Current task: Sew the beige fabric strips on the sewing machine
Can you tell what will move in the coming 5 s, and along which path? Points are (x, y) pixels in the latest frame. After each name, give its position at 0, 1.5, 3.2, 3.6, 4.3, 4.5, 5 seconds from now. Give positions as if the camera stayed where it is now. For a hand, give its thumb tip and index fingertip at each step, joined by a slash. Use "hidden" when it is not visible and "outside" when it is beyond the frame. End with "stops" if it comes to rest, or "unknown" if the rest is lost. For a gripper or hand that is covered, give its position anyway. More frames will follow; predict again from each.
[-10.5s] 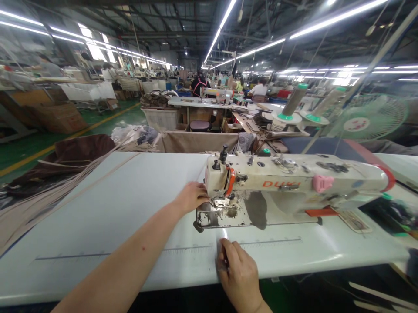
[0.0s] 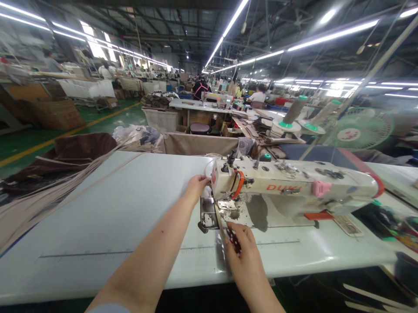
beige fabric strip: hidden (171, 188) hidden (99, 183) stops
beige fabric strip: (221, 226) (214, 214) hidden hidden (218, 219) (219, 224) (219, 220)
small dark thread snips: (234, 241) (204, 229) hidden hidden (222, 246) (226, 248) (233, 248)
right hand: (230, 236)/(225, 224) (201, 231)/(206, 231) unknown

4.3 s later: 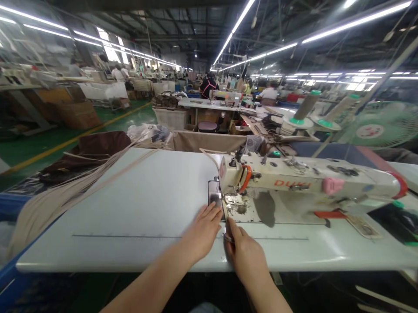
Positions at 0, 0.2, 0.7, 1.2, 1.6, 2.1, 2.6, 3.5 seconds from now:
beige fabric strip: (225, 213) (227, 218) (226, 214) (225, 210) (223, 197) (220, 168) (219, 162) (210, 160)
small dark thread snips: (229, 239) (233, 240) (240, 241) stops
left hand: (217, 224)/(224, 211) (221, 226)/(228, 217) (227, 230)/(227, 211) (221, 226)/(227, 214) (222, 225)/(226, 212) (216, 212)/(225, 204) (216, 199)/(222, 194) (218, 196)/(219, 197)
right hand: (231, 237)/(229, 218) (232, 234)/(230, 220) (235, 234)/(231, 227) (237, 235)/(231, 229) (238, 236)/(231, 231) stops

